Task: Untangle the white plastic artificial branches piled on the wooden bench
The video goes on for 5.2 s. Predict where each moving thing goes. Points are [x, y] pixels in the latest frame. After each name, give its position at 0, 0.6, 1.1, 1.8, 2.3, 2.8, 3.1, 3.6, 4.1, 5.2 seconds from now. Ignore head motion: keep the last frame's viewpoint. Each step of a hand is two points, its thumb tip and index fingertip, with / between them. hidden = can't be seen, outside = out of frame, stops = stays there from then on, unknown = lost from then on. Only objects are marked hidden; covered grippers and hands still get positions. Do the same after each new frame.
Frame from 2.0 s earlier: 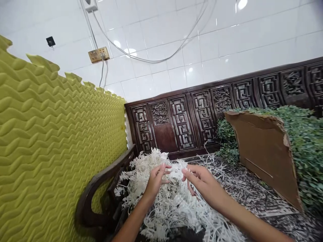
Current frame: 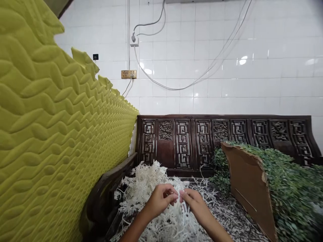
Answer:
bunch of white plastic branches: [182, 216] outside [185, 231] [190, 235] [189, 237] [196, 238] outside [180, 238] [174, 237] [165, 221]
left hand: [180, 195]/[178, 197] [151, 184]/[150, 181] [165, 197]/[164, 204] [178, 228]/[174, 230] [173, 217]/[173, 226] [198, 239]/[190, 241] outside [171, 239]/outside [155, 228]/[150, 239] [162, 211]/[164, 214]
right hand: [180, 190]/[183, 204] [192, 195]/[191, 208] [189, 193]/[185, 196] [195, 197]/[192, 195] [194, 196]/[191, 194] [190, 194]/[188, 192] [193, 221]/[193, 216] [186, 222]/[185, 223] [180, 225]/[179, 227] [165, 222]/[167, 221]

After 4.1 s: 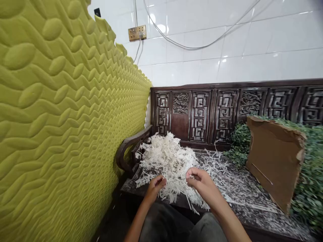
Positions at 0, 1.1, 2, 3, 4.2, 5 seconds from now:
bunch of white plastic branches: [183, 187] [176, 177] [180, 180] [181, 180] [182, 177] [181, 177]
left hand: [167, 179]/[163, 185] [174, 170]/[175, 172] [178, 175]/[178, 176] [179, 172]/[177, 176] [177, 168]/[176, 169] [176, 168]/[175, 174]
right hand: [189, 180]/[188, 182] [176, 177]/[178, 177] [185, 175]/[182, 175] [182, 174]/[184, 179] [186, 174]/[183, 178] [185, 184]/[180, 175]

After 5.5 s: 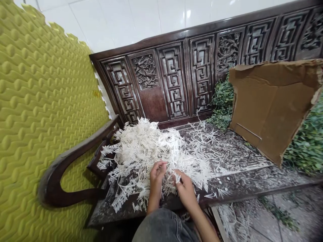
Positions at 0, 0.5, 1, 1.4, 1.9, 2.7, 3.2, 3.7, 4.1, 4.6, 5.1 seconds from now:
bunch of white plastic branches: [171, 180] [171, 181] [175, 183] [175, 184] [173, 185] [170, 185] [171, 186] [169, 188] stops
left hand: [166, 165]/[166, 164] [168, 167]/[166, 174] [164, 165]/[164, 166] [173, 171]/[175, 170] [170, 167]/[175, 171] [167, 167]/[170, 168] [174, 173]/[174, 166] [169, 168]/[173, 169] [162, 164]/[165, 171] [170, 168]/[171, 170] [169, 167]/[167, 174]
right hand: [177, 182]/[169, 171] [173, 174]/[171, 179] [183, 172]/[181, 168] [184, 171]/[183, 169] [177, 172]/[175, 177] [169, 174]/[169, 179] [175, 174]/[172, 170] [170, 173]/[169, 175] [171, 175]/[176, 186] [174, 173]/[174, 181] [172, 173]/[173, 182]

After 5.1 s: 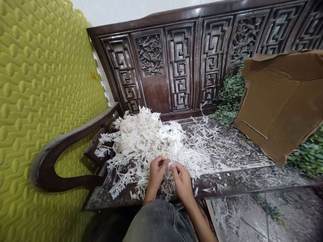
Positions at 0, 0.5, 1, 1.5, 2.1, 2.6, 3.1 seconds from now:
left hand: [170, 160]/[167, 166] [162, 155]/[161, 163] [170, 160]/[168, 167] [161, 155]/[162, 154] [174, 164]/[174, 163] [173, 164]/[173, 161] [168, 159]/[169, 163]
right hand: [173, 166]/[173, 175] [176, 169]/[178, 178] [177, 166]/[178, 176] [178, 166]/[176, 170] [177, 165]/[173, 166] [173, 167]/[169, 168] [167, 171]/[164, 175]

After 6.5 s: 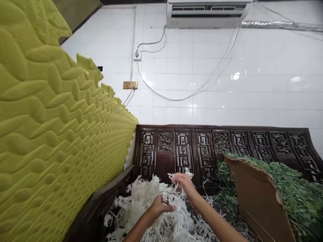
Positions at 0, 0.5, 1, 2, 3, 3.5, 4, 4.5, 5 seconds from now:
bunch of white plastic branches: [176, 196] [164, 197] [165, 210] [162, 220] [170, 221] [171, 225] [174, 229] [174, 227] [170, 227]
left hand: [176, 208]/[172, 199] [164, 192]/[164, 191] [168, 208]/[165, 207] [162, 199]/[158, 211] [161, 197]/[161, 201] [169, 201]/[167, 207] [169, 207]/[169, 210] [155, 194]/[153, 198] [163, 197]/[161, 198]
right hand: [172, 177]/[174, 183] [168, 198]/[169, 185] [170, 213]/[171, 214] unknown

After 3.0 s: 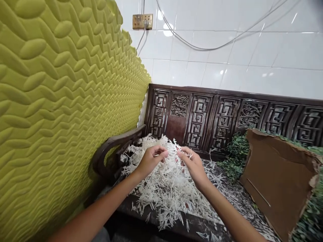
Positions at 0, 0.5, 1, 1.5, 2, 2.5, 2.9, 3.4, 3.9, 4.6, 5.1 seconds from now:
bunch of white plastic branches: [174, 171] [175, 174] [177, 177] [176, 175] [173, 175] [172, 178] [172, 183] [177, 211] [177, 193] [172, 190] [178, 189]
left hand: [168, 152]/[167, 155] [175, 156]/[172, 160] [175, 161]/[174, 163] [162, 148]/[160, 151] [169, 152]/[168, 153] [172, 153]/[170, 160] [171, 154]/[164, 164] [145, 146]/[139, 156] [164, 161]/[165, 166] [170, 161]/[164, 167] [156, 166]/[156, 163]
right hand: [179, 151]/[177, 152] [177, 155]/[178, 156] [177, 157]/[177, 158] [179, 160]/[182, 152] [167, 166]/[175, 170] [171, 162]/[176, 172] [169, 164]/[174, 173] [168, 179]/[174, 197] [175, 167]/[181, 176] [168, 168]/[175, 177] [179, 167]/[180, 180]

